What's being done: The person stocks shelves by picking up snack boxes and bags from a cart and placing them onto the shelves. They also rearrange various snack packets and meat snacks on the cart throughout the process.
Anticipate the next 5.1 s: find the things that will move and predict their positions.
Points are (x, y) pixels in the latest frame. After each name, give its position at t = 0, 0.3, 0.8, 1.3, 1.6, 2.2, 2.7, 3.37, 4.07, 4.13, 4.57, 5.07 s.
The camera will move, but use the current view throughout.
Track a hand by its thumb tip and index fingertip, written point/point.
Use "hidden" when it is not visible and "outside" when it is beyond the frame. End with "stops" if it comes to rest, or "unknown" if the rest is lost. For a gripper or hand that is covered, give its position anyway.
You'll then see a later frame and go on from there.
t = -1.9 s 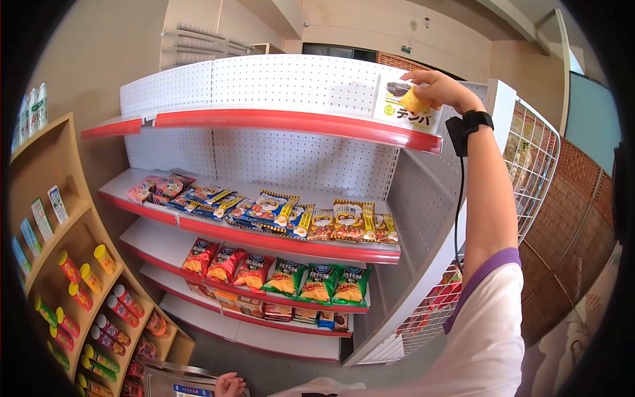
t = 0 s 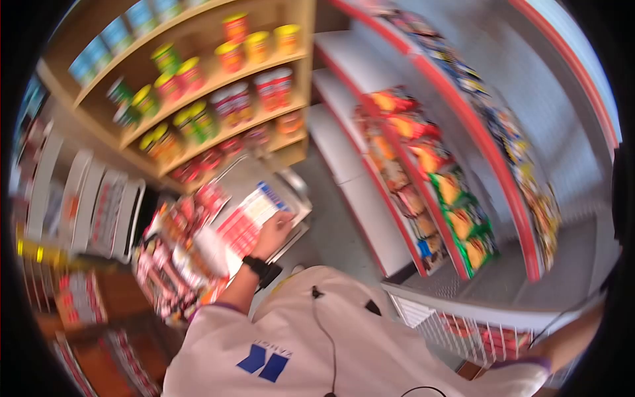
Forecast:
white cracker box: (265, 202) (265, 202) (265, 202) (265, 202) (265, 202) (286, 202) (340, 196) hidden hidden hidden hidden hidden
left hand: (289, 223)/(289, 217) (254, 222)/(248, 210) (283, 220)/(264, 184) (260, 201)/(257, 184) (258, 205)/(262, 191) (261, 186)/(254, 168) (310, 169)/(329, 168) (337, 201)/(355, 207) (318, 209)/(332, 206) (319, 210)/(333, 207) (322, 211)/(334, 209) (252, 198)/(248, 190)

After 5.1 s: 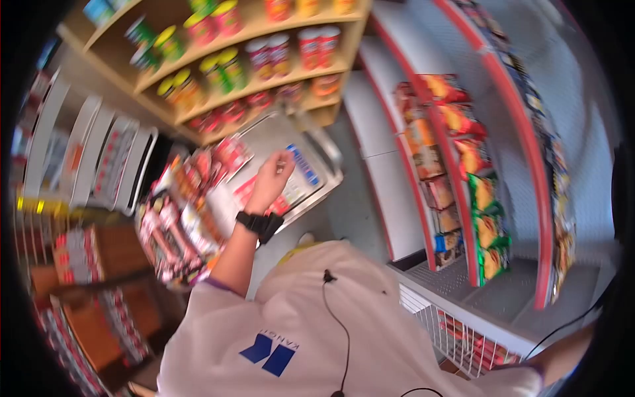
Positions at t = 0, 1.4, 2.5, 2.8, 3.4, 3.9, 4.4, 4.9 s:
left hand: (284, 166)/(280, 156) (305, 208)/(324, 203) (342, 170)/(348, 164) (340, 171)/(344, 166) (324, 172)/(327, 167) (259, 172)/(257, 164) (273, 183)/(286, 173) (308, 177)/(315, 168)

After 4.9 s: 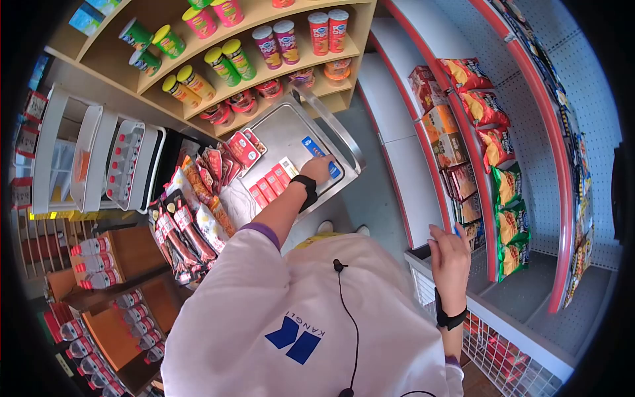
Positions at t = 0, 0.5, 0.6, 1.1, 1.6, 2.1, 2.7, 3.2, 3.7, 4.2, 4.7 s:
pink and blue snack box: (320, 158) (336, 181) (345, 196) (396, 253) hidden hidden hidden hidden hidden hidden hidden
white cracker box: (290, 168) (290, 168) (290, 168) (290, 168) (290, 168) (290, 168) (290, 168) (290, 168) (290, 168) (286, 176) (389, 232)
left hand: (326, 171)/(334, 160) (309, 170)/(326, 172) (314, 178)/(331, 187) (395, 239)/(406, 260) (448, 215)/(472, 199) (422, 232)/(440, 212) (431, 239)/(448, 218) (378, 184)/(383, 167) (284, 199)/(282, 185) (314, 199)/(316, 187) (355, 227)/(370, 214)
right hand: (435, 241)/(437, 229) (443, 211)/(445, 191) (436, 200)/(441, 168) (474, 287)/(472, 252) unknown

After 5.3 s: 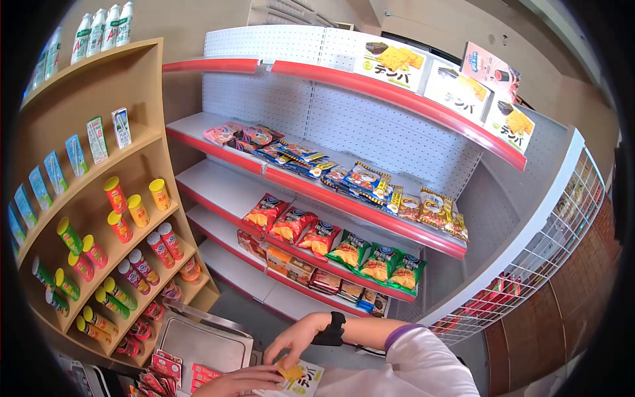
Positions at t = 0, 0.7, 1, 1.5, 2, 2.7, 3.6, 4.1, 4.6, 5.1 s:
white cracker box: (296, 379) (420, 16) (424, 29) (422, 38) (422, 38) hidden hidden hidden hidden hidden
red cracker box: (202, 388) (202, 388) (202, 388) (202, 388) (202, 388) (202, 388) (202, 388) (202, 388) (195, 374) (193, 377)
red cracker box: (200, 395) (200, 395) (200, 395) (200, 395) (200, 395) (200, 395) (200, 395) (200, 395) (188, 377) (186, 379)
left hand: outside/(278, 386) (234, 360)/(228, 336) (238, 350)/(230, 328) (243, 346)/(237, 329) (250, 349)/(246, 331) (210, 369)/(201, 360) (227, 376)/(195, 385) (226, 370)/(197, 386) (224, 382)/(194, 372) (228, 388)/(194, 373)
right hand: (285, 369)/(272, 369) (438, 0)/outside (438, 13)/(436, 13) (436, 25)/(434, 27) (437, 24)/(433, 25) (373, 103)/(377, 78) (300, 325)/(293, 323) (306, 318)/(300, 317) (299, 317)/(292, 316) (227, 360)/(209, 355)

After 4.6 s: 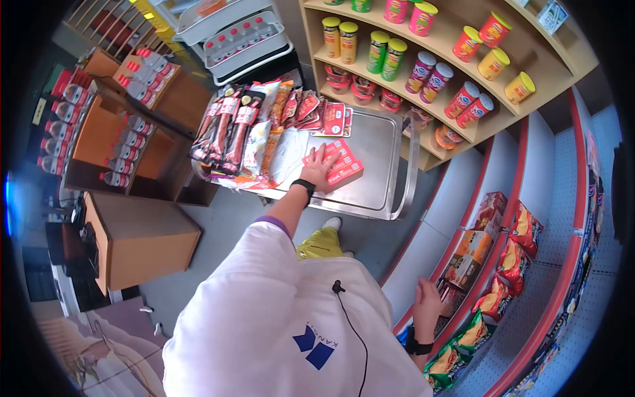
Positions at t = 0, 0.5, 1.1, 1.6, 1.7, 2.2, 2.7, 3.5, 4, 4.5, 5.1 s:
red cracker box: (340, 165) (336, 161) (348, 160) (348, 160) (348, 160) hidden hidden hidden (357, 170) (444, 148) (521, 185)
left hand: (333, 188)/(338, 153) (325, 192)/(337, 154) (308, 145)/(307, 130) (362, 120)/(361, 108) (372, 128)/(370, 117) (371, 141)/(373, 131) (380, 145)/(383, 137) (336, 169)/(334, 152) (346, 174)/(344, 163) (423, 156)/(428, 142) (476, 183)/(491, 166)
right hand: (421, 288)/(423, 279) (364, 196)/(368, 175) (377, 188)/(375, 178) unknown

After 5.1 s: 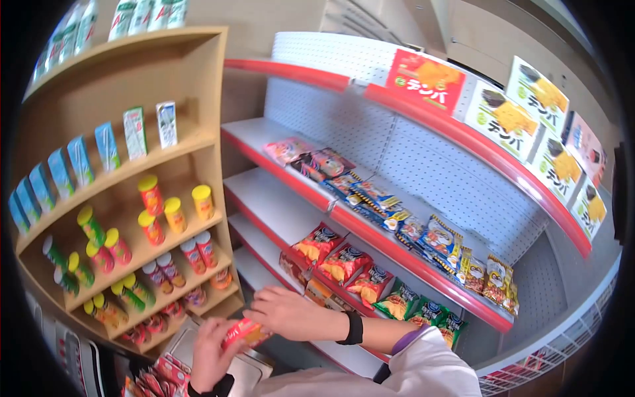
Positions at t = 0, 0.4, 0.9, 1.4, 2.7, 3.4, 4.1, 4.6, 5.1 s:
red cracker box: (246, 333) (269, 172) (353, 49) (358, 61) hidden hidden (325, 60) stops
red cracker box: (201, 393) (201, 393) (201, 393) (201, 393) (201, 393) (216, 382) (232, 107) (297, 41) (299, 47)
left hand: (243, 343)/(234, 326) (218, 336)/(200, 310) (209, 370)/(201, 359) (208, 371)/(200, 359) outside (207, 395)/(201, 384) (195, 380)/(184, 365) (205, 371)/(196, 360) (208, 370)/(198, 359)
right hand: (264, 330)/(251, 313) (329, 172)/(322, 156) (371, 37)/(377, 34) (374, 48)/(380, 45) (278, 368)/(273, 362) (217, 362)/(205, 351) (254, 94)/(267, 91) (308, 27)/(322, 22) (311, 33)/(321, 29)

